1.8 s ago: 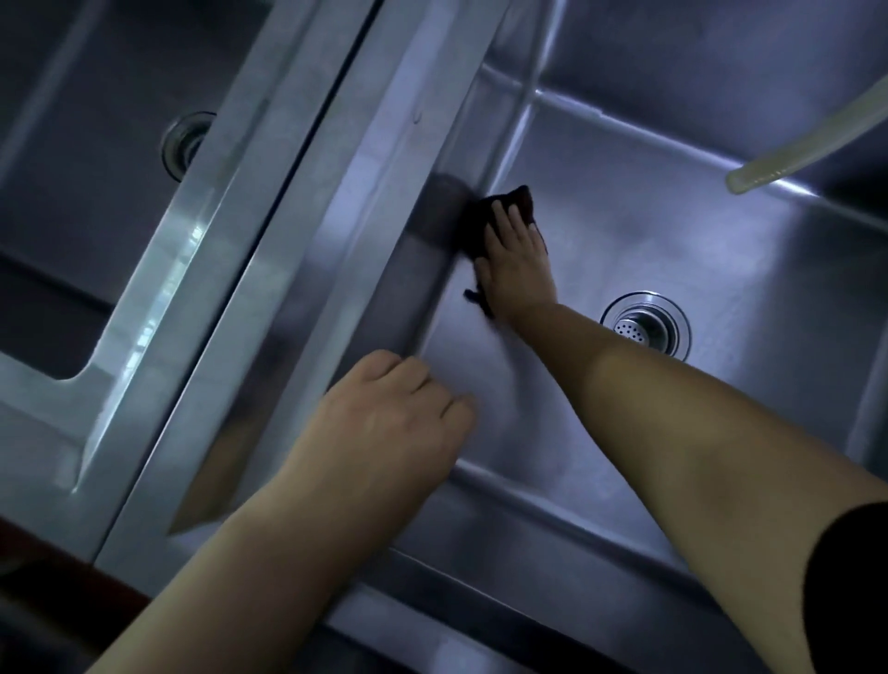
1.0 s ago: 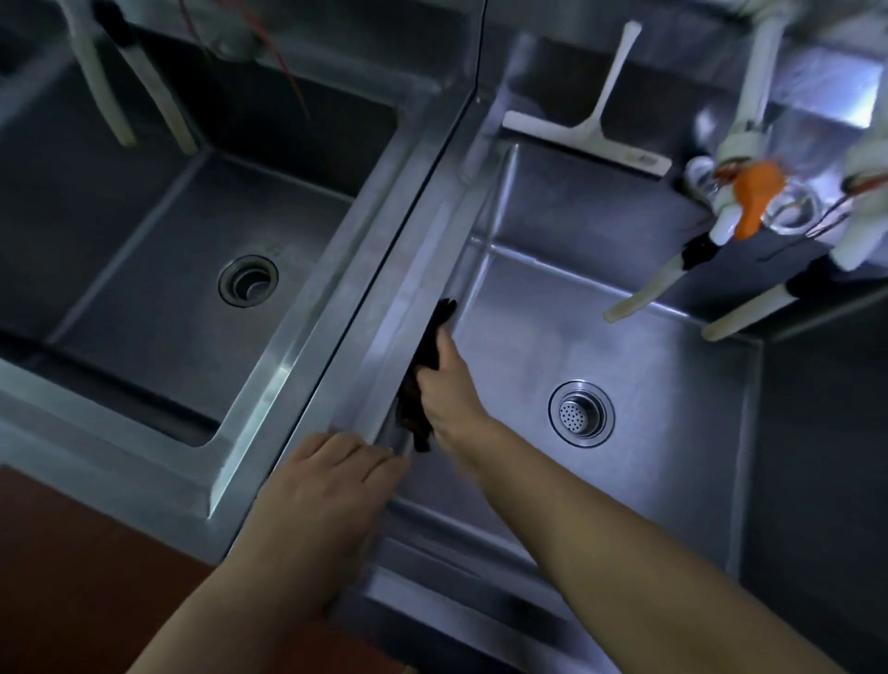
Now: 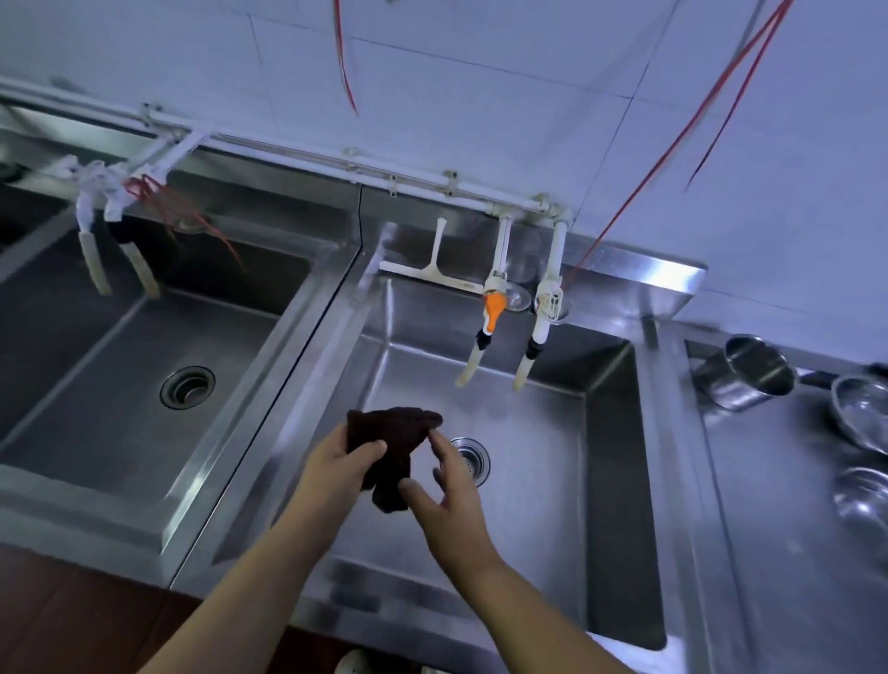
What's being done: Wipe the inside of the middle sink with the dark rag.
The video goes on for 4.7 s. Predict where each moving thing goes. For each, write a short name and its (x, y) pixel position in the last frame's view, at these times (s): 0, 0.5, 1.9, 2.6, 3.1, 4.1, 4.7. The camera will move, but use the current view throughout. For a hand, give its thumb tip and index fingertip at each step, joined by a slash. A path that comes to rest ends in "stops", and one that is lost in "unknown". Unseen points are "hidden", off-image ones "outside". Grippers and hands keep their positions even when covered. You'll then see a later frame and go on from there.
dark rag: (390, 447) (172, 498) (84, 394) (174, 431) (193, 462) (260, 373) (261, 353)
left hand: (376, 446)/(390, 423) (132, 487)/(132, 463) (51, 388)/(52, 390) (118, 413)/(138, 405) (113, 421)/(150, 395) (101, 417)/(130, 401) (110, 434)/(147, 392)
right hand: (400, 481)/(423, 427) (206, 469)/(214, 463) (107, 410)/(112, 402) (174, 439)/(197, 417) (177, 459)/(227, 448) (245, 373)/(279, 360) (240, 358)/(266, 335)

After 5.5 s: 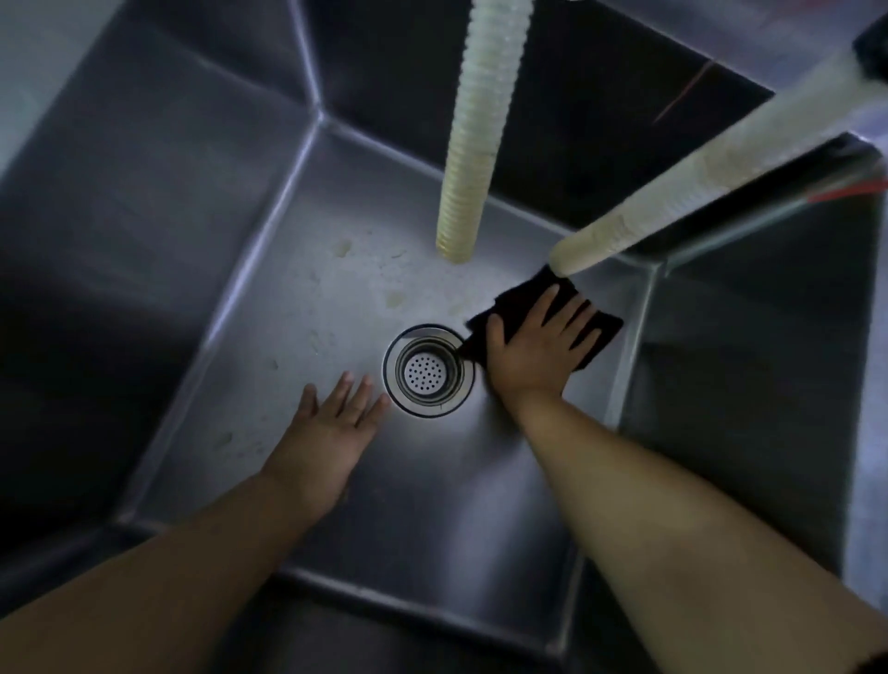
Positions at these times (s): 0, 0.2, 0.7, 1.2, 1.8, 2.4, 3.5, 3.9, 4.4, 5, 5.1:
dark rag: (538, 324) (526, 267) (487, 309) (516, 305) (341, 275) (581, 304) (327, 260) (488, 285) (557, 388) (341, 291) (332, 330)
left hand: (340, 474)/(384, 385) (339, 480)/(383, 385) (338, 474)/(386, 386) (284, 426)/(305, 355) (286, 375)/(287, 335) (296, 389)/(304, 336) (252, 365)/(270, 326) (267, 389)/(284, 347) (264, 376)/(282, 346) (224, 357)/(230, 345) (221, 357)/(224, 350)
right hand: (495, 318)/(556, 293) (493, 263)/(545, 228) (454, 330)/(455, 275) (479, 299)/(522, 266) (295, 293)/(308, 234) (553, 303)/(586, 266) (283, 283)/(295, 222) (449, 293)/(481, 246) (524, 376)/(573, 352) (291, 310)/(313, 251) (287, 353)/(302, 290)

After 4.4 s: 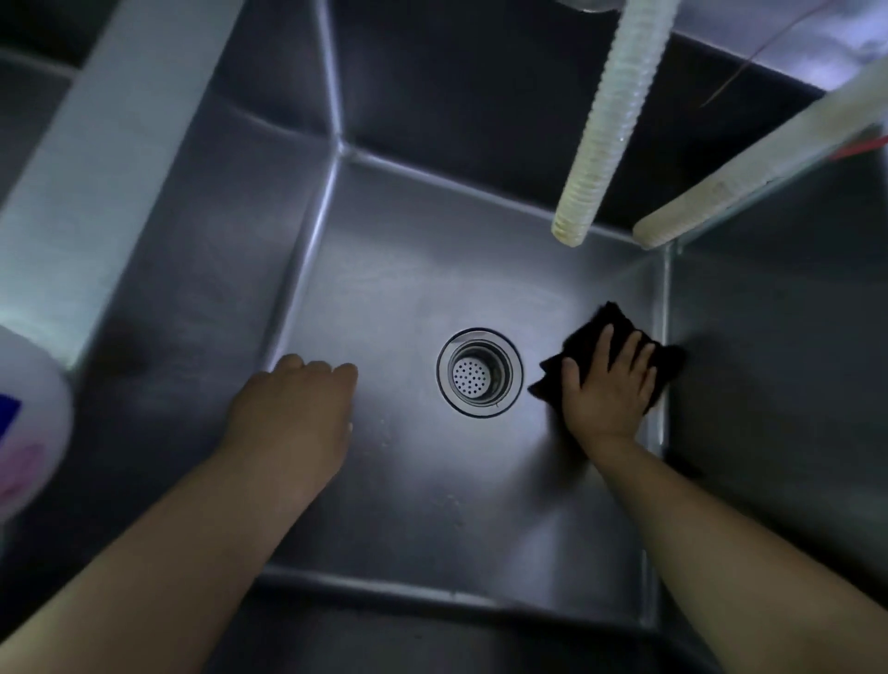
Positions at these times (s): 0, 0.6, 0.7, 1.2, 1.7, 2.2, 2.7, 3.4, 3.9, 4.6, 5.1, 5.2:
dark rag: (604, 368) (388, 307) (386, 345) (459, 503) (339, 338) (299, 503) (490, 560) (388, 370) (367, 507) (314, 627) (491, 661) (439, 637)
left hand: (350, 393)/(358, 362) (309, 380)/(312, 367) (306, 381)/(306, 373) (276, 514)/(275, 478) (226, 551)/(230, 517) (215, 542)/(218, 510) (219, 549)/(208, 550) (228, 550)/(239, 525) (203, 551)/(228, 518) (205, 558)/(239, 513) (208, 556)/(246, 509) (210, 555)/(250, 506)
right hand: (570, 362)/(611, 333) (344, 331)/(355, 272) (347, 373)/(351, 311) (434, 551)/(411, 476) (293, 353)/(305, 296) (263, 565)/(226, 527) (484, 602)/(439, 569) (358, 393)/(352, 334) (347, 553)/(312, 508) (311, 649)/(274, 612) outside/(449, 657) (439, 650)/(409, 629)

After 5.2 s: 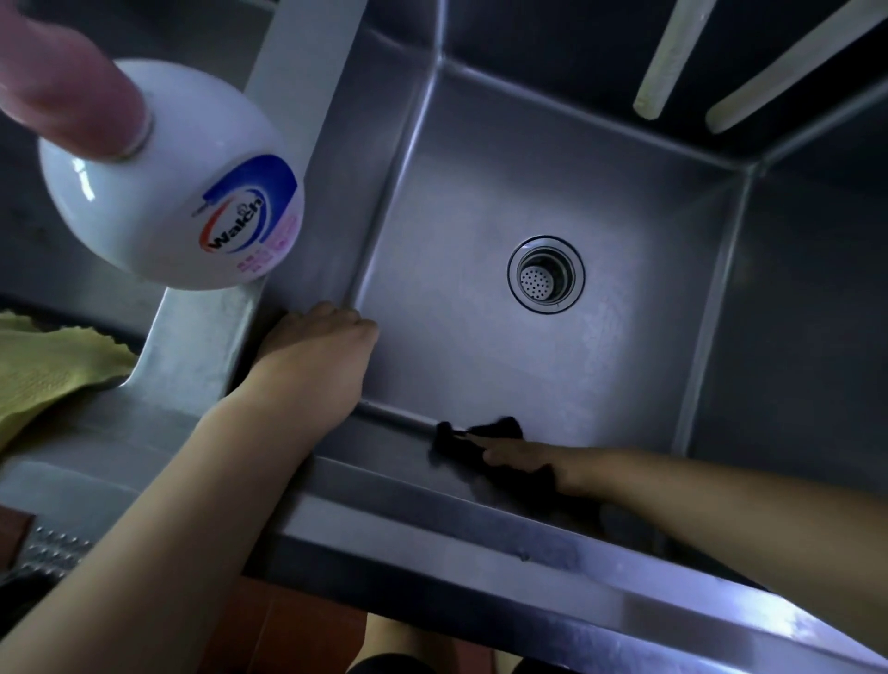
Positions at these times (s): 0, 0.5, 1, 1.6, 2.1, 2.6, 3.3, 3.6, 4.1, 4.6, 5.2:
dark rag: (495, 456) (396, 376) (564, 345) (485, 382) (597, 340) (650, 310) (628, 406) (636, 377) (651, 271) (554, 292) (564, 290)
left hand: (353, 349)/(374, 328) (360, 349)/(374, 330) (363, 352)/(369, 337) (467, 317)/(482, 299) (468, 302)/(467, 288) (471, 310)/(470, 302) (477, 340)/(487, 307) (465, 334)/(465, 284) (435, 339)/(450, 276) (432, 335)/(448, 274) (431, 330)/(447, 274)
right hand: (496, 461)/(473, 450) (370, 405)/(347, 379) (539, 366)/(537, 322) (463, 419)/(443, 375) (566, 366)/(560, 315) (612, 315)/(643, 279) (604, 374)/(662, 403) (607, 341)/(665, 359) (617, 267)/(644, 232) (521, 276)/(527, 288) (524, 289)/(532, 289)

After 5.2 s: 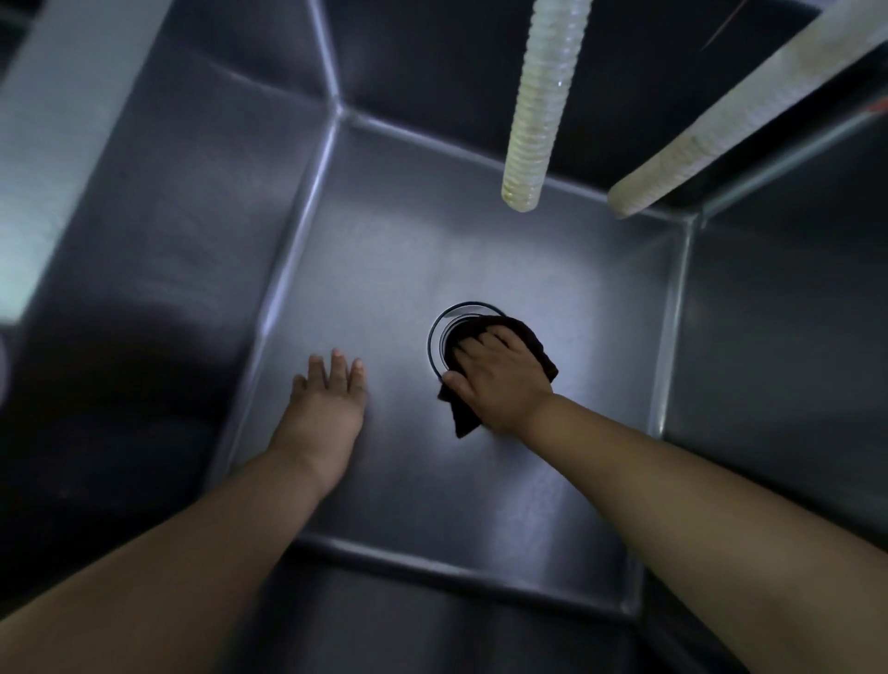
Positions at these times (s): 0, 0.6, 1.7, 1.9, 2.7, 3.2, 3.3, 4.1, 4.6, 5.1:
dark rag: (494, 366) (493, 370) (499, 386) (521, 434) (401, 229) (404, 188) (447, 196) (626, 297) (490, 242) (369, 264)
left hand: (335, 424)/(354, 355) (333, 428)/(352, 353) (335, 435)/(356, 355) (333, 437)/(354, 355) (338, 420)/(350, 345) (336, 423)/(351, 346) (333, 423)/(351, 346) (339, 437)/(353, 351) (341, 415)/(352, 346) (354, 438)/(342, 377)
right hand: (445, 368)/(461, 363) (445, 358)/(472, 381) (461, 387)/(466, 364) (480, 463)/(484, 400) (354, 243)/(370, 186) (365, 209)/(374, 151) (410, 217)/(421, 158) (595, 292)/(639, 257) (450, 241)/(494, 203) (340, 294)/(326, 239)

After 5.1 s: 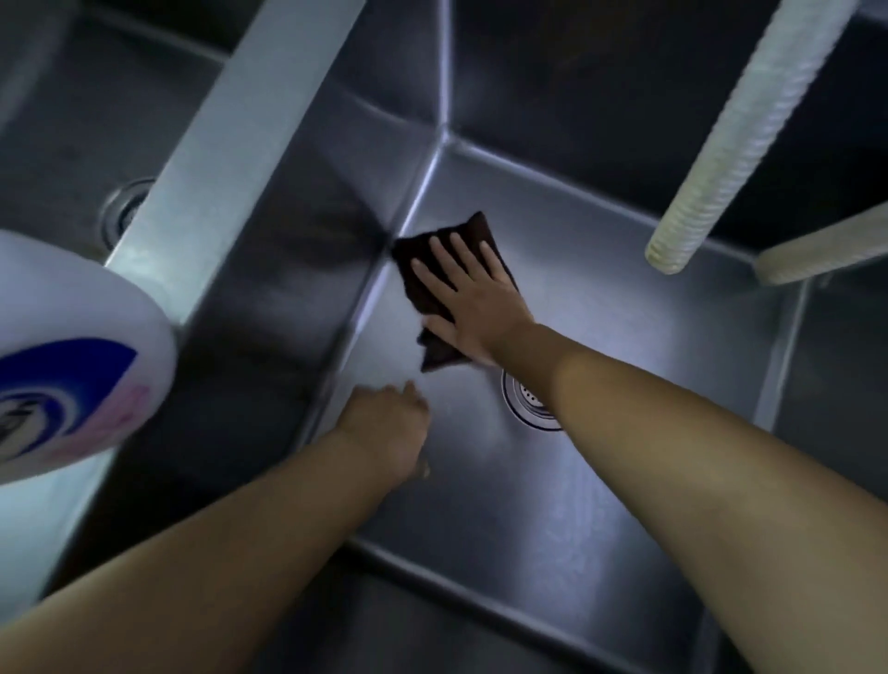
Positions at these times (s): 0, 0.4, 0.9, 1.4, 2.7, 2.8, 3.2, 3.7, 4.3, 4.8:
dark rag: (457, 288) (477, 290) (387, 474) (470, 337) (598, 514) (615, 476) (671, 352) (641, 527) (732, 344) (659, 547)
left hand: (426, 459)/(418, 396) (302, 632)/(309, 554) (322, 515)/(330, 476) (327, 532)/(323, 495) (518, 515)/(511, 482) (521, 521)/(510, 487) (511, 511)/(499, 475) (506, 522)/(501, 484) (512, 514)/(498, 482) (513, 515)/(506, 478)
right hand: (426, 314)/(419, 260) (430, 303)/(450, 248) (359, 529)/(333, 476) (436, 367)/(435, 306) (554, 544)/(562, 466) (562, 489)/(586, 420) (626, 349)/(672, 312) (589, 500)/(663, 486) (687, 340)/(735, 305) (628, 513)/(706, 525)

